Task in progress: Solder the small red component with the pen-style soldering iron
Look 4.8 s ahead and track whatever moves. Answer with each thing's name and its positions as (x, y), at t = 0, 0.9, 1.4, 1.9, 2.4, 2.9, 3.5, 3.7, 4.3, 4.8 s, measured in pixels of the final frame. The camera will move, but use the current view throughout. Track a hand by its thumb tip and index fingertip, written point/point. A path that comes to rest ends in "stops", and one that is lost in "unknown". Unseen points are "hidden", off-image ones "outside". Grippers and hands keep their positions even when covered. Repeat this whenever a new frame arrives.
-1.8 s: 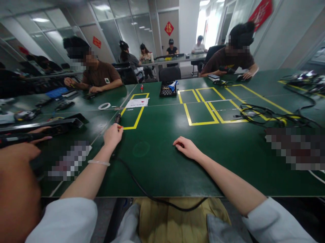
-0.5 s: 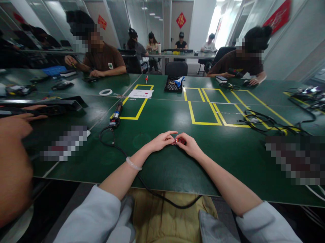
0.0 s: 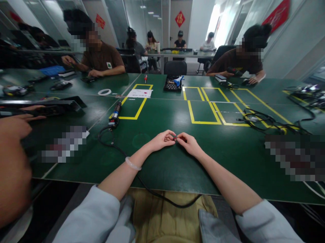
black corded pen-style soldering iron: (116, 115) (116, 115) (116, 115) (116, 115) (116, 115) (116, 115) (116, 115) (116, 115) (118, 114) (145, 118)
left hand: (175, 143)/(176, 136) (174, 141)/(175, 138) (174, 142)/(174, 139) (174, 142)/(174, 139) (174, 142)/(174, 139) (174, 143)/(175, 140) (152, 126)/(152, 121) (133, 121)/(127, 113) (122, 126)/(116, 121) (147, 131)/(142, 125)

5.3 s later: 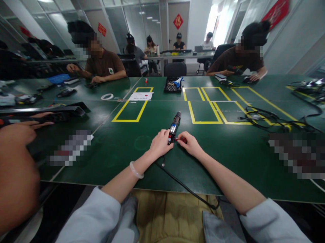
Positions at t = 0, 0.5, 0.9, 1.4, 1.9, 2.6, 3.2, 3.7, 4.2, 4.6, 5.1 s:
black corded pen-style soldering iron: (174, 128) (177, 129) (176, 128) (149, 124) (116, 118) stops
left hand: (173, 144)/(171, 132) (176, 146)/(175, 133) (175, 141)/(172, 129) (147, 136)/(144, 126) (119, 126)/(112, 122) (170, 132)/(170, 133) (174, 137)/(175, 141) (176, 143)/(175, 141) stops

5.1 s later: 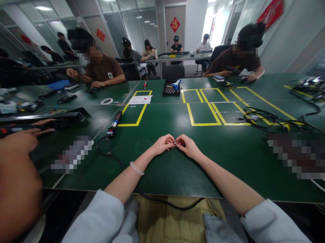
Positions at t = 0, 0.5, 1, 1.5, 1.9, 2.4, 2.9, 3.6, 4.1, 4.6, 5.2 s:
black corded pen-style soldering iron: (115, 124) (115, 124) (115, 123) (117, 123) (145, 126) (174, 133) (176, 133) (159, 129) (122, 123) (119, 121) (118, 123)
left hand: (175, 145)/(175, 142) (172, 142)/(172, 140) (121, 133)/(114, 126) (125, 134)/(117, 128) (149, 138)/(144, 130) (172, 147)/(172, 135) (175, 148)/(174, 135) (158, 140)/(154, 129) (125, 131)/(118, 126) (121, 125)/(118, 126) (177, 141)/(180, 137)

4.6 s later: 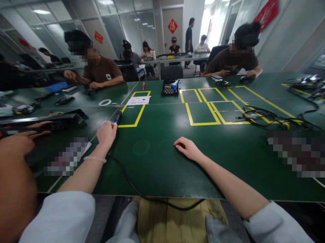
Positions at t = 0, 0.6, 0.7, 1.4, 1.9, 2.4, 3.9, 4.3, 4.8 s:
left hand: (118, 126)/(115, 127) (175, 141)/(178, 137) (172, 138)/(176, 140) (171, 139)/(173, 144) (174, 144)/(174, 145) (174, 145)/(173, 144) (163, 144)/(167, 145) (156, 139)/(161, 140) (119, 133)/(111, 127)

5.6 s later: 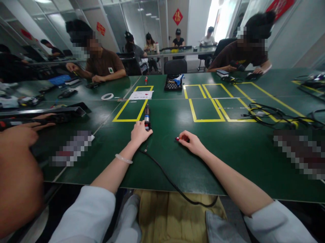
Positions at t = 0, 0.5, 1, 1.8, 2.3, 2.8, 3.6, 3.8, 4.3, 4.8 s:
black corded pen-style soldering iron: (147, 118) (175, 125) (178, 127) (178, 127) (175, 127) (150, 123) (114, 117) stops
left hand: (152, 130)/(146, 124) (175, 141)/(173, 128) (177, 143)/(175, 130) (179, 140)/(174, 128) (175, 139)/(171, 127) (152, 131)/(147, 123) (118, 125)/(110, 122) (117, 126)/(111, 123) (170, 136)/(172, 135) (178, 141)/(177, 141)

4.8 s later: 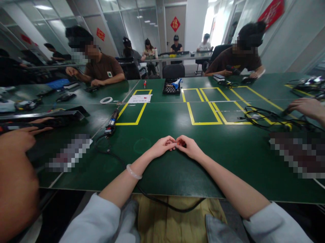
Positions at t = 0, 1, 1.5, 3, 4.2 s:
left hand: (176, 144)/(176, 144) (176, 147)/(175, 143) (176, 145)/(175, 142) (176, 144)/(176, 142) (121, 132)/(115, 126)

